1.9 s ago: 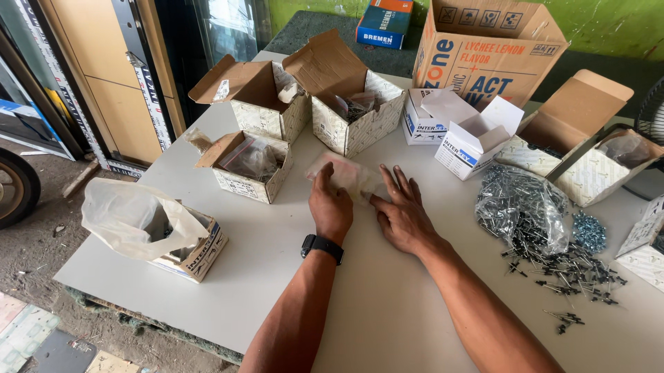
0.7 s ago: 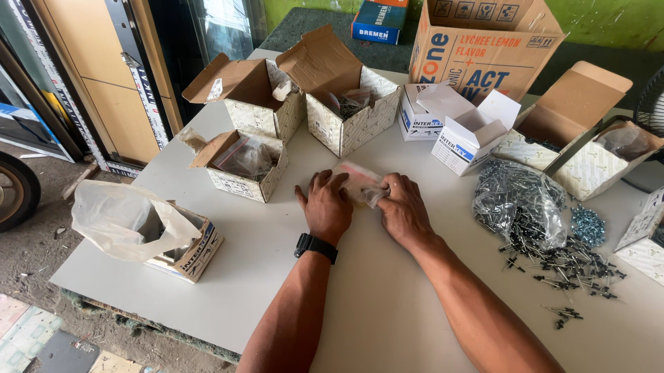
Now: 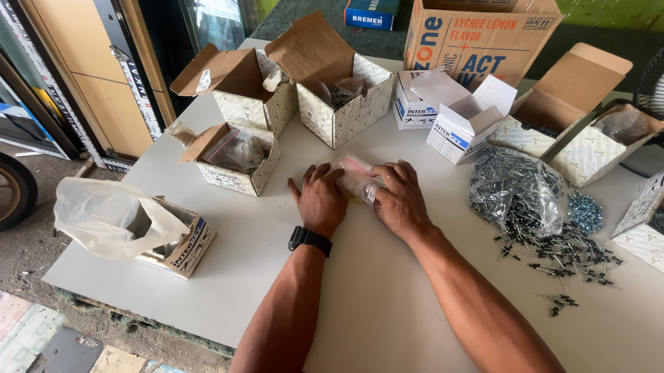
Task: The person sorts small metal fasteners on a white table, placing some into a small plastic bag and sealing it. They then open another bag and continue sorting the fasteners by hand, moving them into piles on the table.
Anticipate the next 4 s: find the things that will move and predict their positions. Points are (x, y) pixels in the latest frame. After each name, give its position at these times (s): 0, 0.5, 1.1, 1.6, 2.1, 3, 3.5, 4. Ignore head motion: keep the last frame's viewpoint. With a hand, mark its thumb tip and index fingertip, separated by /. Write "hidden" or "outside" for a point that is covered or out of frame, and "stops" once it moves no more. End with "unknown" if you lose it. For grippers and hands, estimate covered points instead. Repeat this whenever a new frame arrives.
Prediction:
pack of small zip bags: (357, 178) (357, 177) (333, 169) (306, 160) (318, 164) stops
small clear zip bag: hidden (370, 185) (383, 176) (409, 196) (412, 224) (402, 218) (404, 211) (418, 215)
left hand: (333, 184)/(343, 174) (334, 186)/(340, 167) (312, 182)/(306, 168) (348, 179)/(320, 164) (398, 208)/(392, 173) (392, 197)/(389, 191) (387, 193)/(386, 188) (408, 202)/(392, 171)
right hand: (376, 197)/(377, 196) (376, 193)/(379, 199) (404, 178)/(406, 174) (416, 188)/(421, 181) (406, 205)/(408, 193) (418, 206)/(423, 194) (433, 199)/(422, 199) (420, 209)/(426, 195)

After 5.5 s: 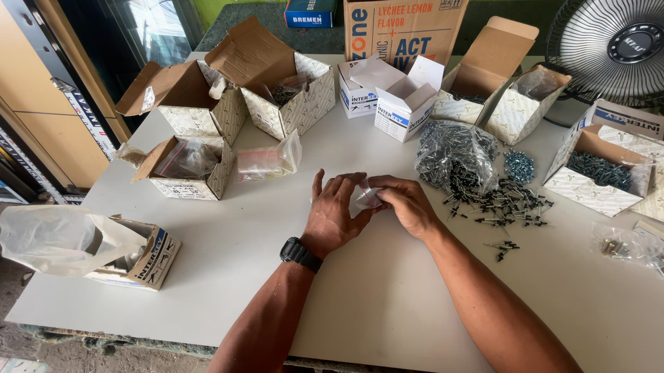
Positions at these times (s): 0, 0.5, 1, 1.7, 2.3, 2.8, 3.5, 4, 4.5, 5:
small clear zip bag: (364, 198) (359, 194) (325, 183) (285, 192) stops
pile of loose black rivets: (504, 203) (504, 203) (504, 203) (504, 203) (504, 203) (498, 209) (485, 215) (470, 212) (477, 222) (474, 224)
left hand: (369, 209)/(365, 177) (364, 206)/(360, 174) (328, 197)/(318, 161) (362, 212)/(369, 183) (377, 200)/(378, 181) (374, 202)/(378, 185) stops
right hand: (376, 193)/(364, 186) (365, 199)/(369, 197) (352, 203)/(371, 171) (353, 233)/(365, 189) (400, 246)/(403, 216) (490, 204)/(512, 168) (464, 232)/(496, 195) (435, 236)/(472, 203) (505, 193)/(503, 177) (496, 204)/(492, 191)

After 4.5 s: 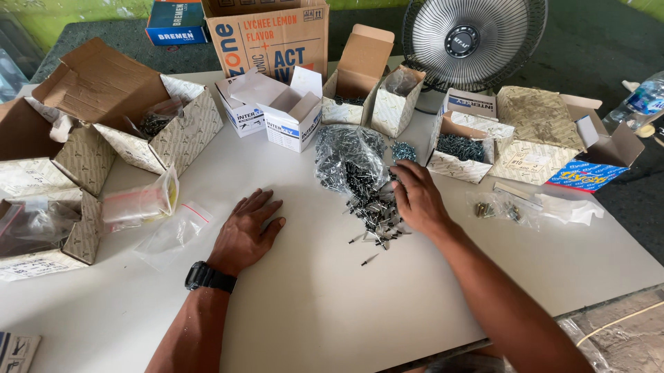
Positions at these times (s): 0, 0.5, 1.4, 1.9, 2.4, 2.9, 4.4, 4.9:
pile of loose black rivets: (378, 213) (377, 215) (373, 213) (362, 212) (355, 191) (351, 180) (347, 192) (367, 202)
left hand: (282, 218)/(282, 201) (283, 217)/(283, 200) (290, 229)/(283, 199) (301, 246)/(287, 200) (299, 243)/(285, 200) (298, 240)/(285, 200) (279, 219)/(273, 195) (272, 215)/(272, 194)
right hand: (394, 182)/(391, 167) (391, 192)/(386, 182) (368, 237)/(391, 185) (345, 240)/(360, 191) (343, 205)/(359, 164) (340, 190)/(352, 155) (356, 210)/(354, 182) (312, 242)/(323, 198)

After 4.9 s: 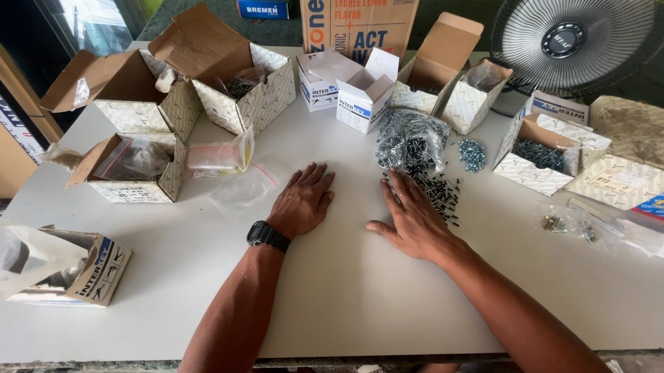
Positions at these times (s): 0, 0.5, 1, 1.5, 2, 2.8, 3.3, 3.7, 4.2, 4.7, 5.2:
left hand: (332, 192)/(334, 173) (332, 196)/(336, 174) (331, 201)/(339, 183) (349, 206)/(352, 187) (347, 200)/(348, 200) (337, 205)/(340, 190) (356, 219)/(362, 209) (342, 207)/(346, 196) (360, 219)/(361, 184) (378, 238)/(372, 191) (364, 232)/(364, 199)
right hand: (367, 224)/(383, 185) (347, 252)/(353, 202) (365, 238)/(377, 186) (374, 230)/(387, 186) (371, 222)/(368, 207) (383, 208)/(380, 197) (381, 208)/(378, 195) (375, 208)/(376, 194) (373, 212)/(372, 198) (374, 214)/(373, 201) (371, 211)/(371, 207)

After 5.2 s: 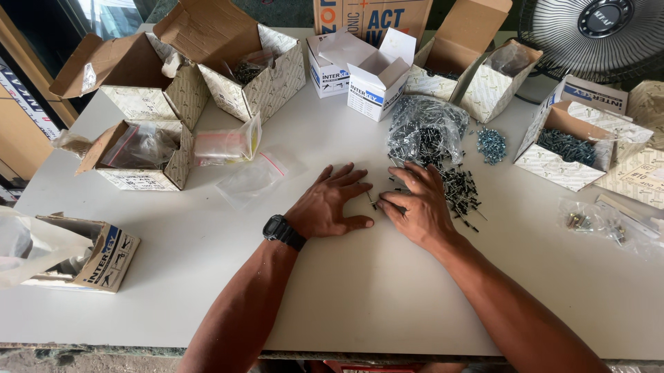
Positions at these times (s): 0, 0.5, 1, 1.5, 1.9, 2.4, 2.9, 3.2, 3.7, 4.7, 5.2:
small bunch of black rivets: (373, 201) (366, 203) (365, 197) (367, 200) (367, 201) (367, 199) (354, 192) stops
left hand: (373, 225)/(374, 189) (367, 209)/(369, 197) (369, 213)/(370, 179) (369, 214)/(376, 187) (370, 214)/(376, 189) (369, 214)/(376, 185) (327, 188)/(339, 163) (333, 190)/(340, 165) (337, 194)/(342, 169) (336, 186)/(342, 168) (334, 186)/(342, 169)
right hand: (382, 202)/(382, 198) (388, 197)/(391, 188) (394, 200)/(381, 188) (409, 192)/(408, 184) (392, 196)/(393, 194) (401, 201)/(397, 192) (396, 203)/(371, 176) (386, 191)/(371, 177) (365, 186)/(363, 176) (390, 207)/(359, 187) (383, 215)/(358, 190)

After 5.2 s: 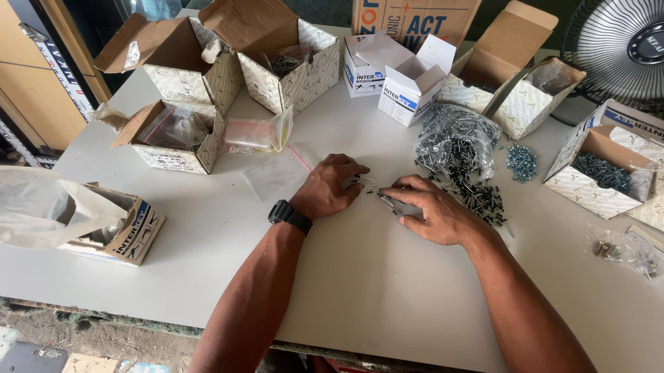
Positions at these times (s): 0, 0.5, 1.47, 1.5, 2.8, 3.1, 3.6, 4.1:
small bunch of black rivets: (377, 193) (379, 194) (382, 195) (381, 195) (363, 183) (359, 165) (359, 140) (359, 140)
left hand: (360, 188)/(369, 171) (359, 187)/(368, 171) (359, 181)/(363, 169) (360, 180)/(363, 170) (364, 191)/(363, 181) (350, 169)/(348, 159) (332, 161)/(330, 152) (332, 161)/(330, 152)
right hand: (407, 222)/(384, 195) (406, 219)/(387, 184) (398, 216)/(389, 191) (398, 215)/(389, 192) (366, 192)/(364, 182) (361, 169)/(361, 162) (364, 143)/(358, 134) (364, 146)/(357, 134)

